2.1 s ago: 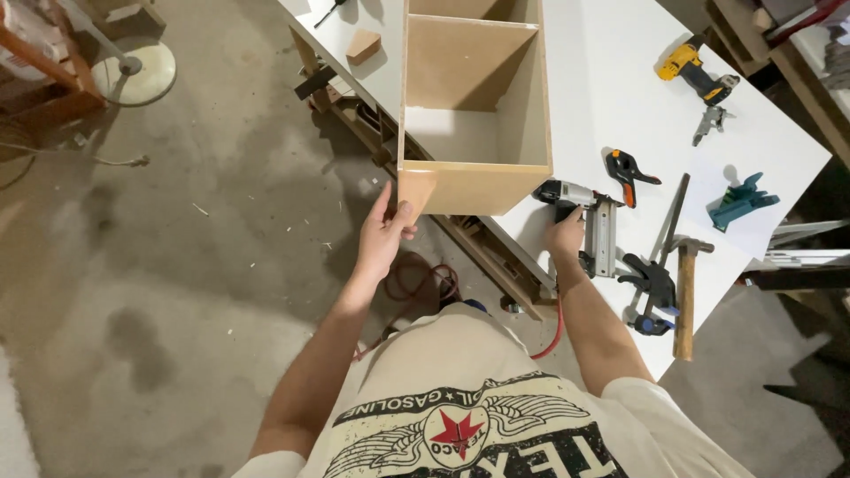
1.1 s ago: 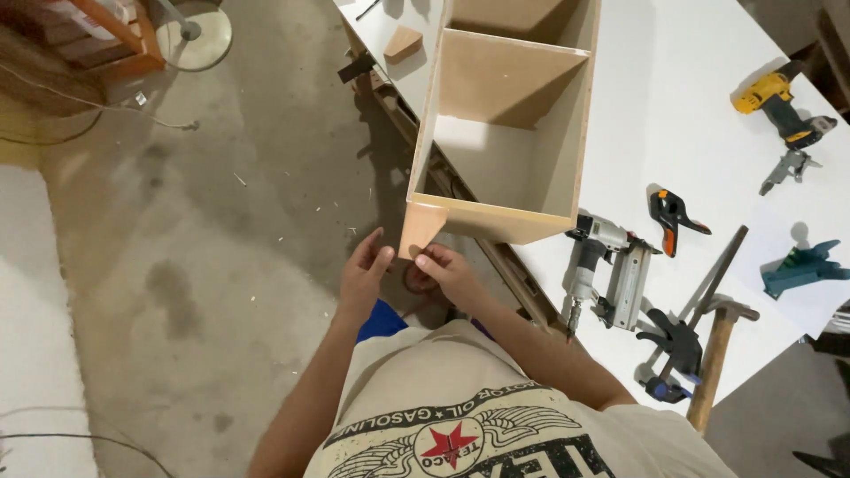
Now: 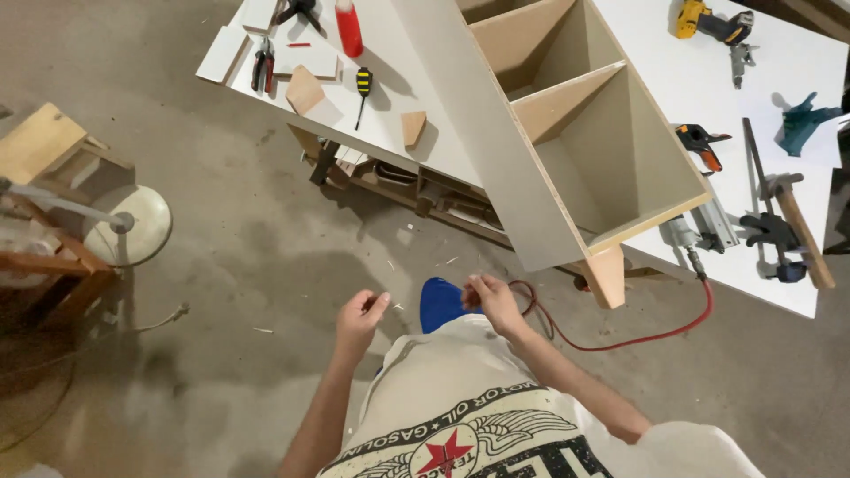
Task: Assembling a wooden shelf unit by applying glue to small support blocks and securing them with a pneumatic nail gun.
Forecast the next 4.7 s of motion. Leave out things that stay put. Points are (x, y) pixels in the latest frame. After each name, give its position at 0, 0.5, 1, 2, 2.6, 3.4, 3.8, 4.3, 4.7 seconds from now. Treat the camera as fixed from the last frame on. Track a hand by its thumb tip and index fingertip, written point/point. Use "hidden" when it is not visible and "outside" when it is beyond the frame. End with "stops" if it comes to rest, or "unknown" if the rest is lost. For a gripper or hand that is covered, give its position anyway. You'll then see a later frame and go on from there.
tapered wooden block: (304, 89) (304, 89) (304, 89) (288, 34) (305, 94) (304, 82) (325, 87) (329, 106) (325, 108)
pale tapered wooden block: (413, 127) (413, 127) (408, 117) (361, 53) (404, 108) (398, 104) (398, 111) stops
left hand: (385, 297)/(381, 313) (339, 188)/(334, 199) (329, 105)/(326, 116) outside (292, 79)/(289, 57) (271, 64)/(302, 36) (297, 61)/(317, 39) (302, 64)/(311, 57) (297, 63)/(313, 57)
right hand: (467, 276)/(461, 289) (400, 150)/(419, 139) (396, 124)/(421, 108) (300, 57)/(309, 41) (390, 115)/(419, 106) (381, 108)/(414, 99) (295, 70)/(319, 73) (308, 88)/(324, 97) (326, 88)/(312, 96)

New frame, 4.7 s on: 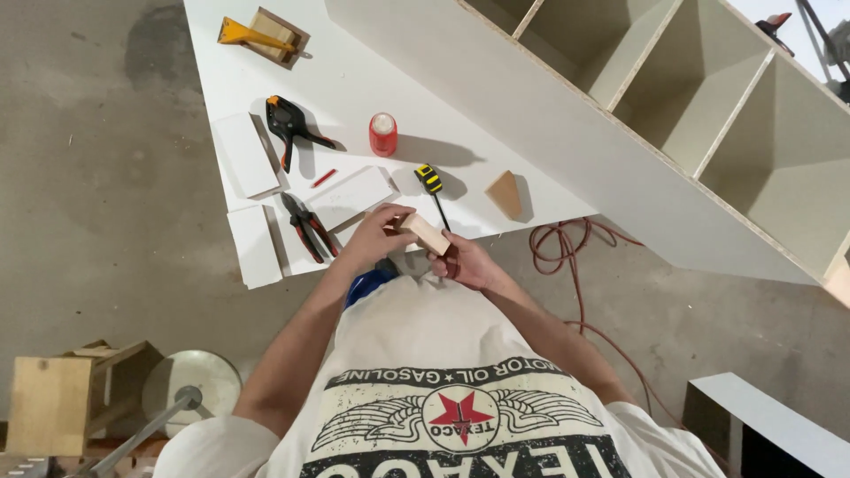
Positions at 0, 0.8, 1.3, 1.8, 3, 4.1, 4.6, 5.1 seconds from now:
tapered wooden block: (426, 234) (421, 225) (420, 229) (424, 237) (392, 222) hidden hidden hidden
tapered wooden block: hidden (381, 227) (370, 244) (404, 235) (363, 226) (356, 237) stops
pale tapered wooden block: (505, 194) (505, 194) (505, 194) (505, 194) (505, 194) (461, 222) (441, 205) (398, 217)
left hand: (418, 236)/(414, 209) (391, 242)/(369, 213) (359, 258)/(370, 206) (417, 241)/(393, 214) (369, 241)/(358, 215) (456, 222)/(450, 194) (444, 218)/(418, 182) (392, 226)/(379, 190)
right hand: (442, 229)/(424, 242) (429, 238)/(433, 253) (419, 256)/(423, 261) (418, 254)/(419, 236) (399, 241)/(397, 201) (483, 217)/(451, 229) (444, 234)/(458, 206) (407, 257)/(416, 216)

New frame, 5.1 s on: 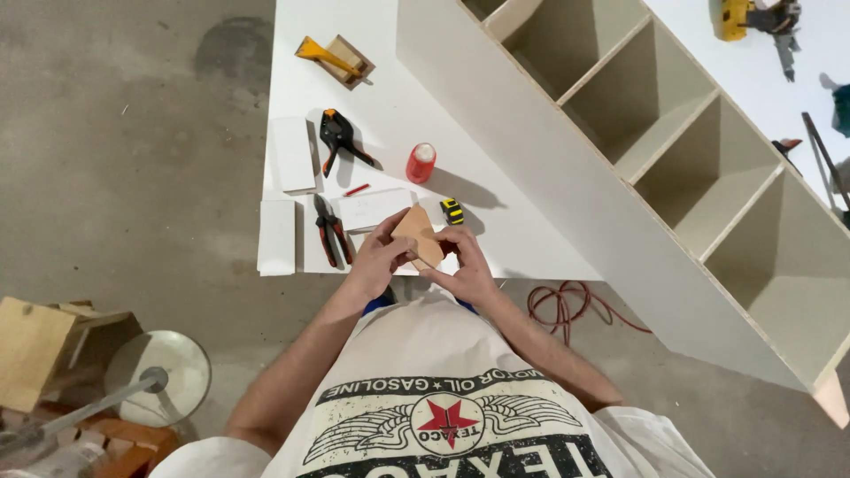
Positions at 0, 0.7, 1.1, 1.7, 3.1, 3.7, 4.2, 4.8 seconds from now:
pale tapered wooden block: (418, 235) (418, 228) (453, 230) (547, 298) (773, 477) (728, 453) (572, 428) outside
left hand: (413, 240)/(408, 206) (405, 229)/(391, 208) (434, 234)/(425, 216) (525, 296)/(535, 274) outside/(790, 441) (708, 460)/(721, 410) (580, 448)/(556, 423) outside
right hand: (421, 272)/(438, 236) (447, 238)/(435, 234) (466, 250)/(462, 237) (563, 318)/(557, 303) outside/(778, 477) outside/(738, 455) (591, 436)/(579, 435) outside

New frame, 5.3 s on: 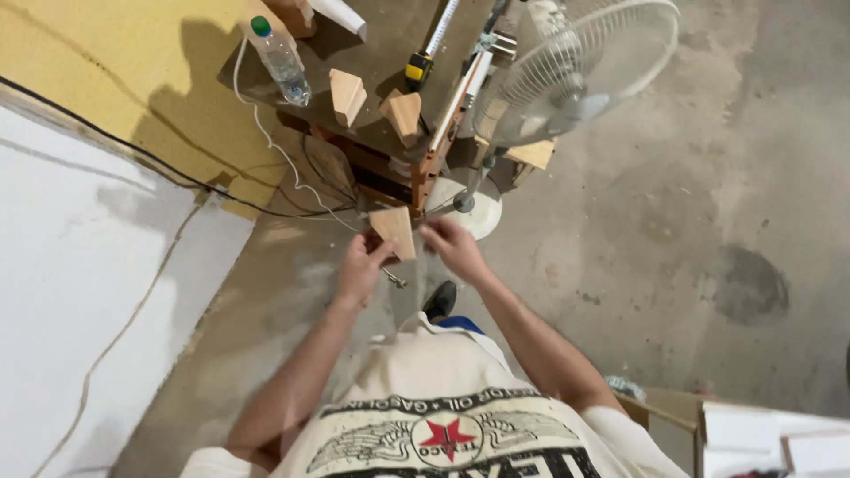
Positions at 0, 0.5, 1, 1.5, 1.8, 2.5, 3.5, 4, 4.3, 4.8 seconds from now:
pale tapered wooden block: (393, 232) (363, 145) (403, 112) (401, 97) (365, 108) (345, 153) (409, 136) (396, 126) (392, 120) (392, 120)
darker tapered wooden block: (402, 114) (395, 103) (442, 174) (438, 189) (397, 144) (405, 115) (428, 146) (433, 149) (419, 166) (452, 370)
left hand: (394, 238)/(383, 230) (364, 150)/(353, 148) (406, 116)/(391, 96) (397, 100)/(384, 74) (370, 124)/(360, 87) (341, 154)/(334, 133) (405, 135)/(394, 119) (398, 127)/(387, 114) (390, 148)/(406, 114) (432, 357)/(450, 350)
right hand: (420, 229)/(422, 225) (389, 122)/(411, 91) (457, 170)/(447, 142) (460, 186)/(431, 162) (374, 158)/(421, 125) (395, 138)/(418, 107) (440, 154)/(425, 150) (445, 157)/(421, 151) (436, 186)/(432, 170) (448, 398)/(489, 399)

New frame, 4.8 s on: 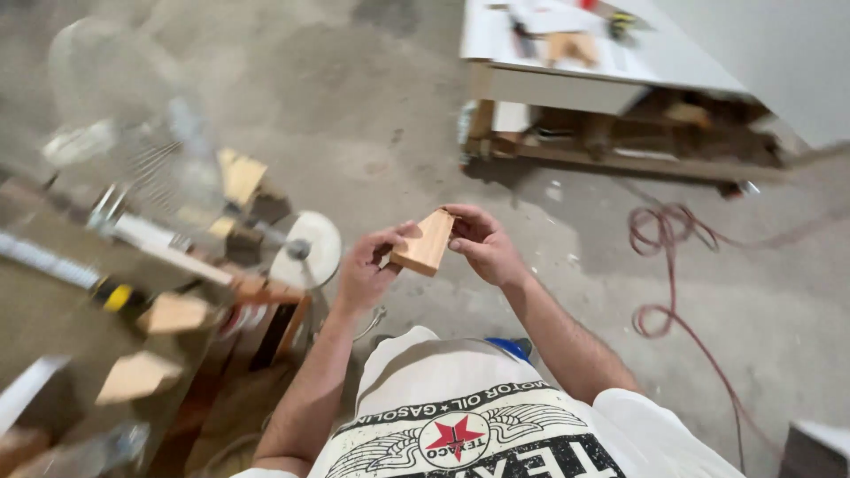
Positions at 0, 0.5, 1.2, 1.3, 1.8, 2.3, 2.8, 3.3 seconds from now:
darker tapered wooden block: (424, 242) (758, 274) outside outside (817, 111) (661, 92) (606, 31) outside
red glue bottle: (587, 4) (587, 4) (587, 4) (587, 4) (587, 4) (587, 4) outside outside
left hand: (409, 259)/(401, 241) (746, 282)/(752, 266) outside outside (831, 116)/(802, 98) (673, 93)/(650, 86) (616, 35)/(596, 27) outside
right hand: (449, 246)/(448, 210) (767, 287)/(788, 260) outside outside (798, 94)/(787, 104) outside outside outside

